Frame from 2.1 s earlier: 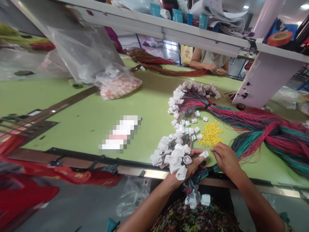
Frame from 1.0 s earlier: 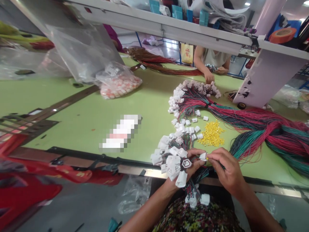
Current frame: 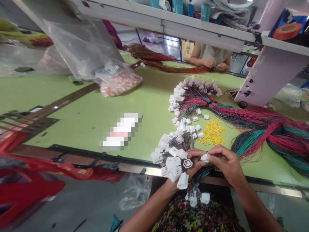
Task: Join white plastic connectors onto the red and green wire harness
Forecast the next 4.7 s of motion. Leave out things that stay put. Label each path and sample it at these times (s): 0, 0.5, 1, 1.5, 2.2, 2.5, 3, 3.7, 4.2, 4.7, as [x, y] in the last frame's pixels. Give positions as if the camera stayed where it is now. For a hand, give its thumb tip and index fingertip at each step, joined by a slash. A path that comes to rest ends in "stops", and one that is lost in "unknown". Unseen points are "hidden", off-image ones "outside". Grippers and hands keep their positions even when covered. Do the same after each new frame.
wire harness bundle with white connectors: [178, 164] [179, 164] [179, 161] [179, 161] [180, 157] [180, 157] [179, 158] [178, 163] stops
left hand: [206, 162]/[206, 157] [208, 161]/[207, 157] [204, 152]/[206, 153] [207, 163]/[208, 155] [211, 165]/[209, 161] [210, 163]/[208, 160] stops
right hand: [209, 157]/[208, 157] [207, 158]/[207, 156] [210, 209]/[209, 213] [204, 158]/[201, 152] [224, 148]/[220, 149] [221, 147]/[218, 149] [217, 148]/[215, 150] [212, 160]/[205, 159] [213, 161]/[206, 160] [208, 159]/[208, 157]

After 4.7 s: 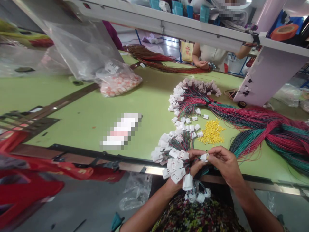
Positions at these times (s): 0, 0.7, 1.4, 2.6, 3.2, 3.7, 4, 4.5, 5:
wire harness bundle with white connectors: [178, 164] [177, 159] [183, 164] [178, 156] [176, 156] [176, 159] stops
left hand: [208, 161]/[205, 156] [200, 148]/[202, 149] [211, 163]/[211, 155] [208, 157]/[208, 155] [206, 153]/[206, 150] [206, 158]/[206, 152] [206, 160]/[205, 154] stops
right hand: [207, 158]/[208, 156] [210, 185]/[208, 186] [210, 160]/[206, 150] [219, 148]/[215, 149] [214, 151]/[210, 152] [214, 154]/[211, 155] [212, 158]/[207, 157] [211, 157]/[208, 158] [208, 157]/[208, 154]

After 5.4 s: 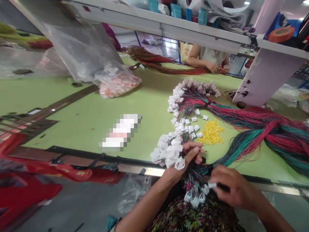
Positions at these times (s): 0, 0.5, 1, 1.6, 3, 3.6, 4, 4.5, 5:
wire harness bundle with white connectors: [176, 159] [182, 161] [182, 161] [181, 158] [177, 162] stops
left hand: [201, 149]/[203, 148] [207, 152]/[208, 152] [210, 168]/[214, 162] [209, 158]/[209, 158] [206, 162]/[205, 156] [206, 163]/[206, 157] [206, 164]/[207, 157] stops
right hand: [214, 188]/[206, 189] [200, 175]/[202, 163] [216, 170]/[211, 164] [217, 160]/[213, 164] [212, 158]/[210, 160] [212, 159]/[208, 161] [211, 159]/[208, 161] [209, 158]/[210, 155] [209, 157]/[209, 156]

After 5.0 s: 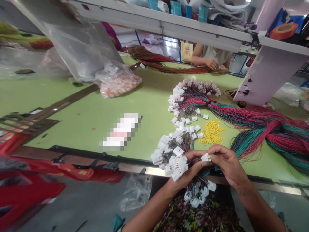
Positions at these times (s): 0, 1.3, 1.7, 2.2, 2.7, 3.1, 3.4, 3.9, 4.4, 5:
wire harness bundle with white connectors: [177, 164] [177, 163] [176, 160] [175, 158] [175, 157] [174, 157] [174, 157] [174, 158] stops
small yellow plastic insert: hidden [209, 155] [209, 153] [208, 149] [208, 149] [206, 149] [206, 149] [209, 155] [207, 156] [207, 156]
left hand: [208, 162]/[209, 155] [207, 160]/[207, 155] [203, 157]/[205, 153] [204, 153]/[205, 151] [202, 151]/[203, 149] [201, 151]/[200, 149] [201, 150]/[200, 148] [204, 159]/[204, 153] [204, 160]/[205, 153] [204, 161]/[206, 154]
right hand: [210, 156]/[209, 155] [213, 156]/[210, 158] [213, 153]/[210, 155] [210, 150]/[206, 147] [212, 151]/[208, 151] [210, 151]/[208, 151] [210, 152]/[206, 150] [214, 157]/[208, 157] [212, 158]/[205, 157] [210, 156]/[207, 158]

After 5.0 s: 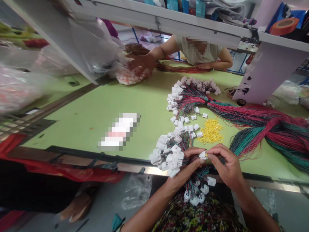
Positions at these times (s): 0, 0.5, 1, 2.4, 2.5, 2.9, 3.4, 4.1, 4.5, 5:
wire harness bundle with white connectors: [173, 159] [174, 160] hidden [178, 156] [180, 156] [184, 158] [180, 163] stops
right hand: [209, 155]/[206, 156] [208, 154]/[207, 153] [207, 155]/[208, 153] [202, 204]/[199, 205] [197, 209]/[196, 211] [211, 164]/[205, 156] [210, 158]/[211, 156] [225, 144]/[221, 146] [223, 143]/[219, 144] [220, 145]/[217, 147]

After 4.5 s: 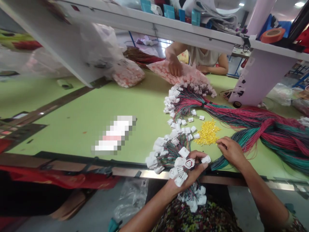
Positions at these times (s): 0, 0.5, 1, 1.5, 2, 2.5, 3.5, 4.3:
right hand: [220, 145]/[216, 145] [217, 147]/[214, 148] [211, 161]/[206, 161] [210, 161]/[204, 161] [206, 160]/[206, 159] [205, 160]/[206, 158] [205, 161]/[203, 156] [221, 144]/[220, 145]

